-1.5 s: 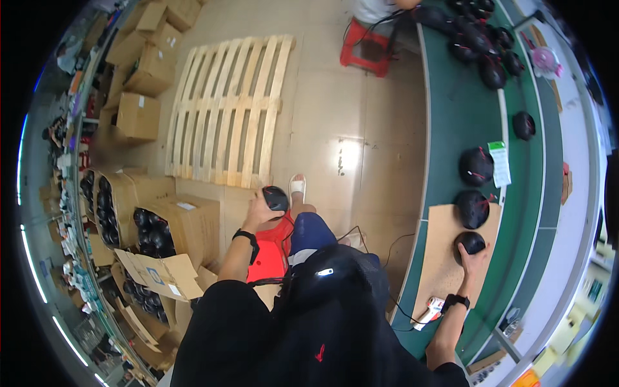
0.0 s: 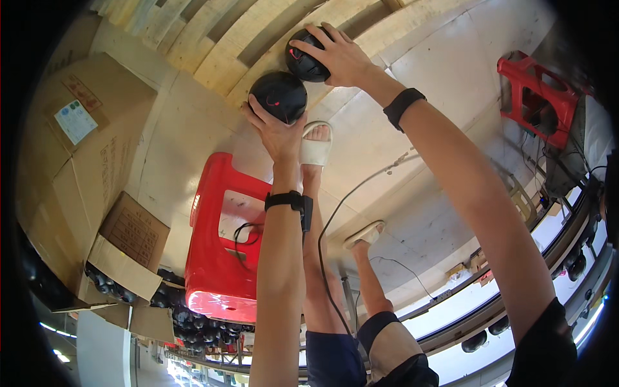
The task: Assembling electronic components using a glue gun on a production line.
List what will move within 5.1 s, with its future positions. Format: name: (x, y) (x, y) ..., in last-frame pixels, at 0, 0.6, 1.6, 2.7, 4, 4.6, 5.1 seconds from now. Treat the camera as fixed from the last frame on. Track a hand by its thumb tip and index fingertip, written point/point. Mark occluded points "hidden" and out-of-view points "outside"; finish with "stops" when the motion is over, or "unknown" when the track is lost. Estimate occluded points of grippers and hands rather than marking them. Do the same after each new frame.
round black housing with wires: hidden hidden (473, 322) (472, 313) (458, 257) hidden hidden
round black housing with wires: hidden hidden (493, 320) (499, 364) hidden hidden hidden
left hand: (303, 114)/(248, 96) (277, 132)/(233, 101) (482, 314)/(502, 302) (477, 351)/(518, 330) unknown
right hand: (326, 77)/(290, 46) (352, 111)/(353, 75) (468, 322)/(478, 327) (471, 311)/(481, 312) outside/(558, 200) unknown

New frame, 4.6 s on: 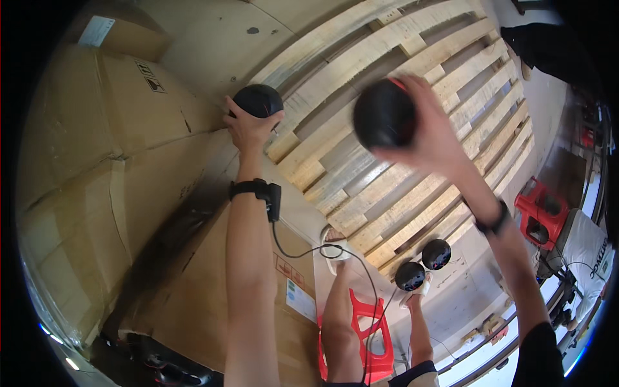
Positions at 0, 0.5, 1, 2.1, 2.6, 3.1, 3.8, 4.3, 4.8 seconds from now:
round black housing with wires: (410, 276) (410, 276) (410, 276) (412, 233) (354, 34) (330, 45) (326, 42) (326, 42) hidden
round black housing with wires: (436, 253) (436, 253) hidden (499, 215) (424, 24) (358, 21) (370, 11) (370, 11) hidden
round black housing with wires: (385, 116) (291, 77) (298, 68) (298, 68) (298, 68) (298, 68) (298, 68) hidden hidden
left hand: (281, 115)/(225, 98) (280, 110)/(227, 98) (262, 105)/(215, 87) (412, 254)/(415, 211) (365, 60)/(341, 16) (352, 62)/(314, 27) (421, 189)/(413, 171) (433, 312)/(426, 310) (496, 310)/(497, 307)
right hand: (383, 152)/(400, 79) (294, 95)/(280, 52) (409, 172)/(421, 143) (484, 225)/(508, 192) (424, 52)/(404, 11) (370, 41)/(338, 20) (503, 93)/(501, 112) (543, 383)/(540, 380) outside

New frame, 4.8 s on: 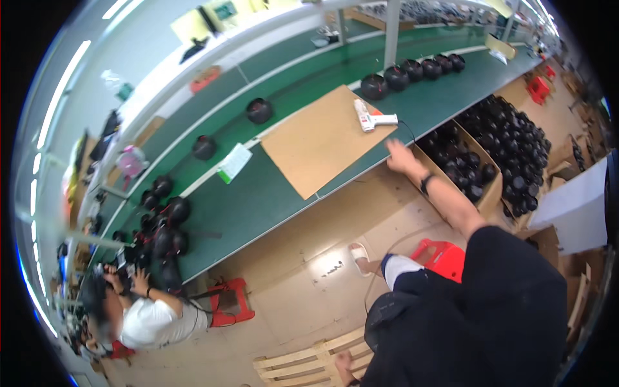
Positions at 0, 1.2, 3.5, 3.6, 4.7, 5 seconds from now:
white glue gun: (368, 117) (332, 114) (309, 148) (310, 145) (298, 139) (300, 142)
round black housing with wires: (258, 110) (306, 163) (297, 157) stops
left hand: (346, 349)/(348, 353) (311, 174)/(301, 153) (303, 181)/(298, 172) (305, 178)/(300, 169) (300, 146)/(298, 148) (299, 142)/(297, 144)
right hand: (388, 160)/(383, 147) (362, 139)/(360, 135) (338, 155)/(341, 152) (339, 151)/(342, 148) (334, 152)/(331, 148) (337, 154)/(332, 149)

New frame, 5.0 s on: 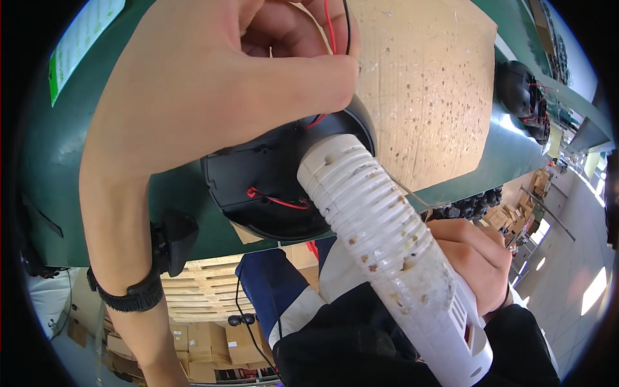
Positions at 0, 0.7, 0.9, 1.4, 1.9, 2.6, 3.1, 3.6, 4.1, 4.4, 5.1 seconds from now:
white glue gun: (397, 253) (401, 253) (405, 258) (402, 263) (407, 274) (510, 262) (538, 226) (482, 170) (490, 186) (500, 229) (466, 237)
round black housing with wires: (287, 166) (292, 162) (295, 163) (293, 131) (286, 130) (256, 178) (66, 160) stops
round black housing with wires: hidden hidden hidden hidden hidden hidden hidden hidden (367, 115) (387, 103) (398, 103)
left hand: (335, 74)/(315, 65) (364, 69)/(347, 60) (342, 71)/(324, 59) (254, 221)/(237, 193) (245, 244)/(239, 188) (295, 223)/(211, 104) (109, 225)/(61, 168) unknown
right hand: (417, 281)/(421, 246) (418, 279)/(429, 249) (421, 280)/(432, 254) (421, 283)/(432, 255) (422, 286)/(429, 259) (481, 330)/(478, 299) (517, 287)/(503, 214) (465, 217)/(465, 187) (477, 224)/(477, 200) (474, 259)/(471, 229) (465, 275)/(454, 236)

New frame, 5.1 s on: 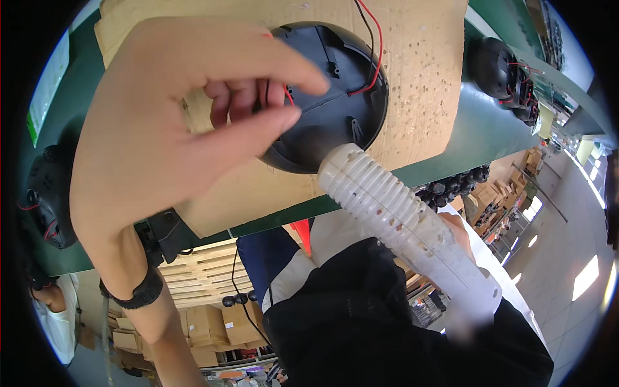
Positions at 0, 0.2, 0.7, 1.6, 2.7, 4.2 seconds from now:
white glue gun: (411, 230) (412, 227) (388, 235) (394, 238) (396, 251) (415, 236)
round black housing with wires: (319, 97) (328, 92) (323, 94) (321, 93) (323, 79) (347, 73)
left hand: (259, 107)/(312, 94) (266, 89)/(302, 58) (316, 70)/(328, 58) (293, 83)/(308, 67) (231, 135)/(226, 68) (290, 51)/(292, 30)
right hand: (408, 269)/(397, 228) (414, 264)/(406, 222) (394, 272)/(394, 225) (401, 270)/(405, 232) (406, 289)/(407, 234) (426, 274)/(440, 229)

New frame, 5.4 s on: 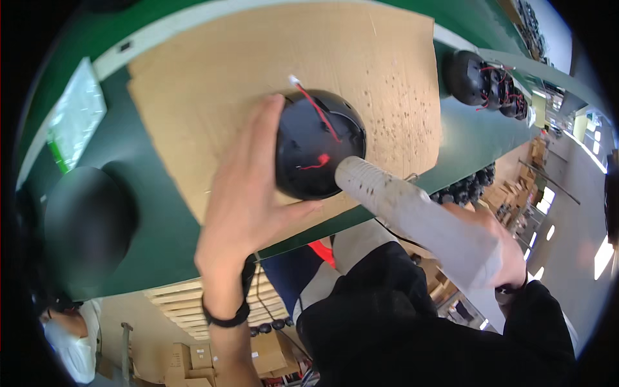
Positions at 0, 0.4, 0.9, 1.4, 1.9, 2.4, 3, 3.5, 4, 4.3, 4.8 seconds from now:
white glue gun: (418, 213) (465, 178) (461, 142) (436, 161) (456, 173) (439, 187) (433, 194) (394, 105) (388, 116) (415, 145) (403, 144)
round black housing with wires: (317, 143) (251, 268) (88, 302) (60, 256) stops
round black housing with wires: hidden hidden hidden hidden hidden hidden outside (267, 208) (265, 211) (271, 195) (270, 200)
left hand: (308, 200)/(282, 92) (287, 253)/(197, 184) (103, 260)/(88, 282) (116, 238)/(94, 239) (150, 212)/(148, 207) (94, 248)/(92, 254) unknown
right hand: (442, 277)/(436, 230) (456, 244)/(447, 206) (442, 195)/(434, 166) (418, 233)/(418, 187) (425, 228)/(427, 198) (416, 240)/(415, 209) (424, 236)/(424, 213) (393, 151)/(390, 125) (384, 165)/(381, 136) (406, 185)/(410, 155) (399, 183)/(406, 153)

